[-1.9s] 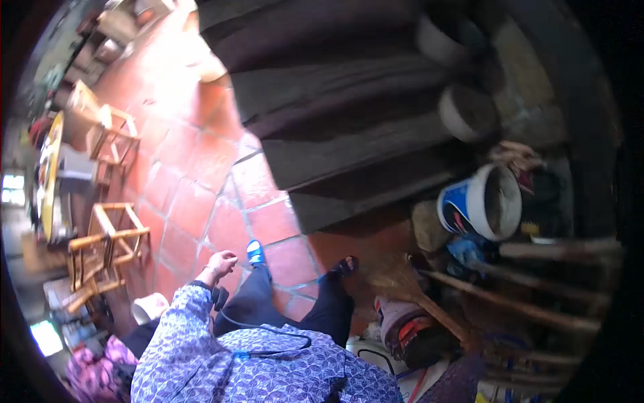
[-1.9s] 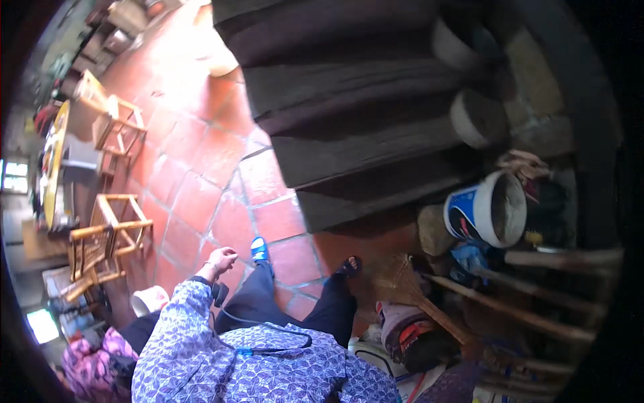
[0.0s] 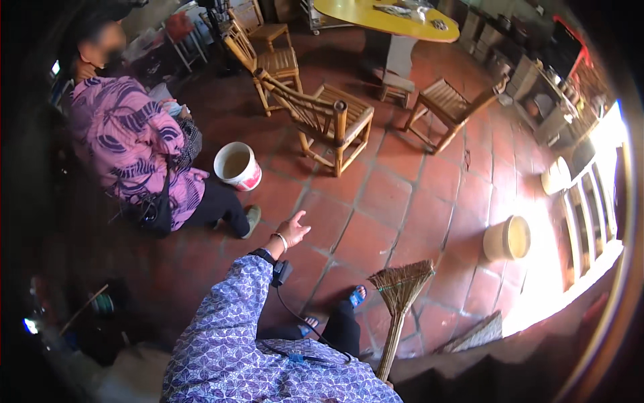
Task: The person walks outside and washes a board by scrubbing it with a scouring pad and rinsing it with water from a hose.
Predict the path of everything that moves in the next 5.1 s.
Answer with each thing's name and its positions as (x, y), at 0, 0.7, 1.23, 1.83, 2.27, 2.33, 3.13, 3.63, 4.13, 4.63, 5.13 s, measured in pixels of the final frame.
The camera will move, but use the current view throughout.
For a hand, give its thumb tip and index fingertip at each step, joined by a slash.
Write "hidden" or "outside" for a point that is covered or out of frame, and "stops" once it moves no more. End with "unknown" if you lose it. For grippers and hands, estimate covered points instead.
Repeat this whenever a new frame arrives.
straw broom: (399, 305) (478, 166) (508, 136) (517, 93) (507, 65) (505, 59) (474, 15) outside outside outside outside
bamboo chair: (452, 108) (452, 108) (452, 108) (445, 116) (428, 130) stops
left hand: (310, 227)/(304, 212) (360, 197)/(352, 199) (475, 117)/(464, 100) (459, 122)/(455, 123) (486, 144)/(484, 146) (495, 145)/(492, 149) (452, 62)/(451, 64) (445, 46)/(445, 49) (420, 18)/(418, 20) (426, 18)/(425, 20) (416, 16)/(416, 18)
right hand: (372, 368)/(375, 370) (469, 270)/(472, 275) (503, 225)/(505, 229) (527, 153)/(528, 156) (522, 121)/(523, 122) (520, 115)/(520, 115) (490, 58)/(488, 56) (468, 28)/(466, 28) (449, 12)/(449, 12) (440, 8)/(438, 7) (437, 5)/(436, 4)

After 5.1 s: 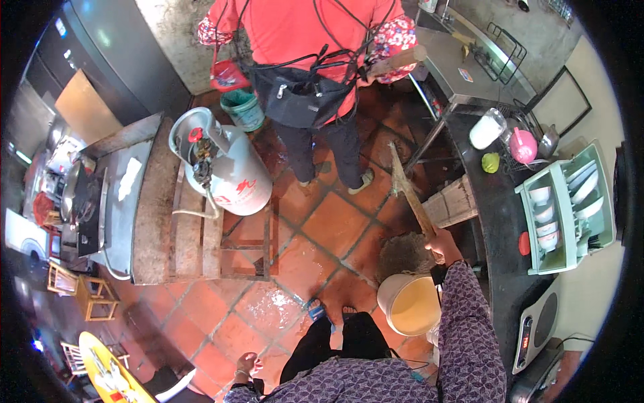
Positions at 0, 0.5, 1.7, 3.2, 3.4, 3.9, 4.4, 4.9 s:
straw broom: (408, 189) (410, 193) (416, 202) (392, 250) stops
left hand: (256, 353)/(256, 352) (253, 341)/(252, 340) (277, 329)/(275, 329) outside outside outside outside outside
right hand: (427, 244)/(434, 221) (439, 244)/(440, 223) (460, 228)/(452, 220) (336, 323)/(326, 316) (305, 333)/(295, 326) (268, 327)/(264, 320) (222, 363)/(218, 356) (272, 358)/(274, 353)

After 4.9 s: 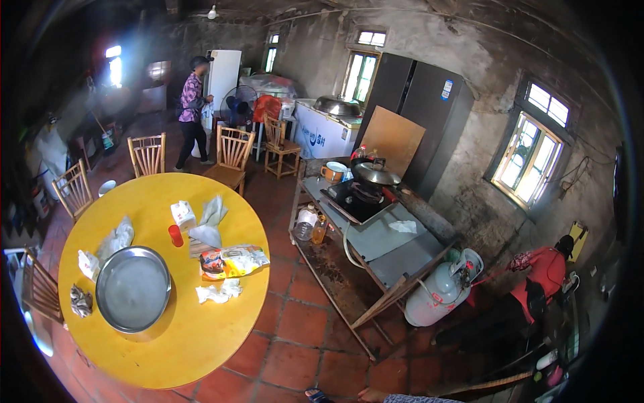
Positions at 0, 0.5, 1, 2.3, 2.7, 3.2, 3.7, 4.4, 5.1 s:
right hand: (356, 398)/(357, 397) (331, 393)/(330, 389) outside/(254, 396) (95, 371)/(99, 371) unknown

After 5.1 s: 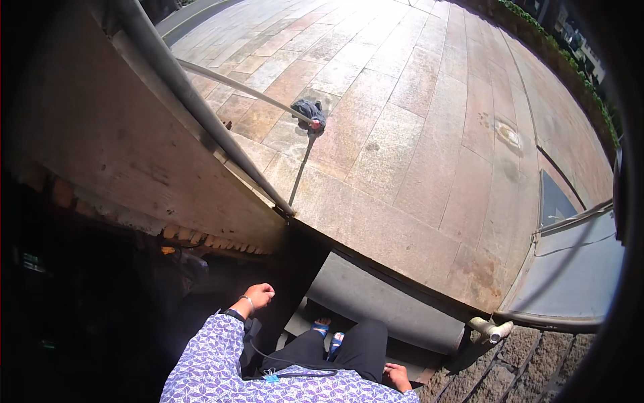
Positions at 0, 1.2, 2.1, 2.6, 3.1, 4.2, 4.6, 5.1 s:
left hand: (277, 291)/(277, 291) (317, 132)/(318, 137) (258, 73)/(260, 77) (212, 54)/(214, 56) (196, 50)/(198, 52) (228, 49)/(229, 50) (192, 54)/(194, 56) (167, 63)/(168, 65)
right hand: (387, 368)/(387, 364) (441, 110)/(439, 114) (306, 20)/(307, 24) (260, 18)/(261, 22) (238, 24)/(238, 28) (199, 36)/(200, 39) (193, 36)/(193, 39) (192, 33)/(193, 35)

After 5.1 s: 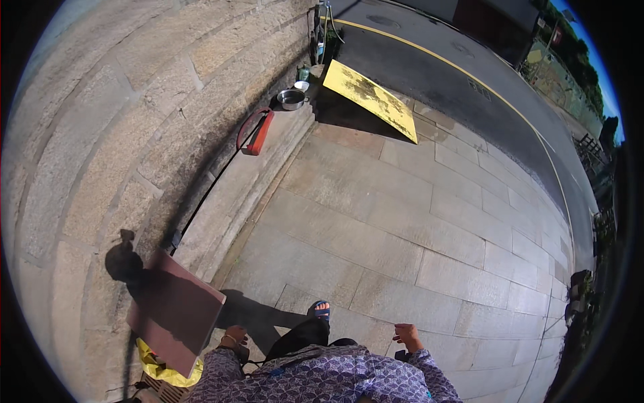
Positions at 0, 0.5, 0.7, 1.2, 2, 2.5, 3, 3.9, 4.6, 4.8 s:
dirty yellow board: (372, 98) (372, 98) (372, 98) (372, 98) (355, 93) (345, 92) (341, 108) (352, 89) stops
steel wool scouring pad: hidden hidden hidden hidden hidden hidden (339, 129) (336, 77) (354, 88) (327, 73)
left hand: (246, 328)/(246, 329) (290, 201)/(289, 204) (299, 173)/(299, 175) (306, 117)/(305, 120) (319, 93)/(314, 96) (327, 67)/(326, 70) (318, 99)/(321, 104) (321, 72)/(318, 75) (324, 66)/(327, 74) (320, 69)/(323, 77)
right hand: (396, 327)/(394, 323) (403, 246)/(400, 246) (403, 170)/(401, 171) (383, 131)/(381, 133) (361, 111)/(360, 114) (349, 139)/(349, 139) (342, 128)/(344, 127) (334, 79)/(335, 77) (353, 90)/(352, 87) (326, 76)/(325, 73)

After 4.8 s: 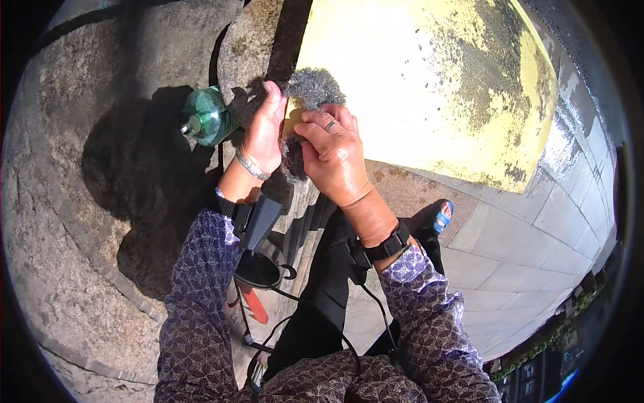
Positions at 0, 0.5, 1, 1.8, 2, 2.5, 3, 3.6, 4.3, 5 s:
dirty yellow board: (438, 86) (448, 64) (503, 53) (458, 17) (456, 18) (493, 29) (507, 11) (470, 2) (429, 9) (489, 20)
steel wool scouring pad: (310, 106) (416, 58) (441, 20) (336, 1) outside outside (496, 21) outside outside (421, 13)
left hand: (263, 81)/(299, 87) (310, 104)/(315, 92) (293, 109)/(293, 94) (292, 147)/(297, 136) (298, 127)/(298, 117) (316, 122)/(312, 120) (302, 109)/(299, 125) (298, 127)/(292, 128) (325, 131)/(311, 128) (280, 146)/(275, 140)
right hand: (311, 138)/(302, 126) (418, 84)/(412, 65) (437, 55)/(434, 46) (338, 55)/(339, 39) (372, 4)/outside (357, 14)/(369, 9) (491, 20)/(494, 31) outside outside (461, 23)/(468, 29)

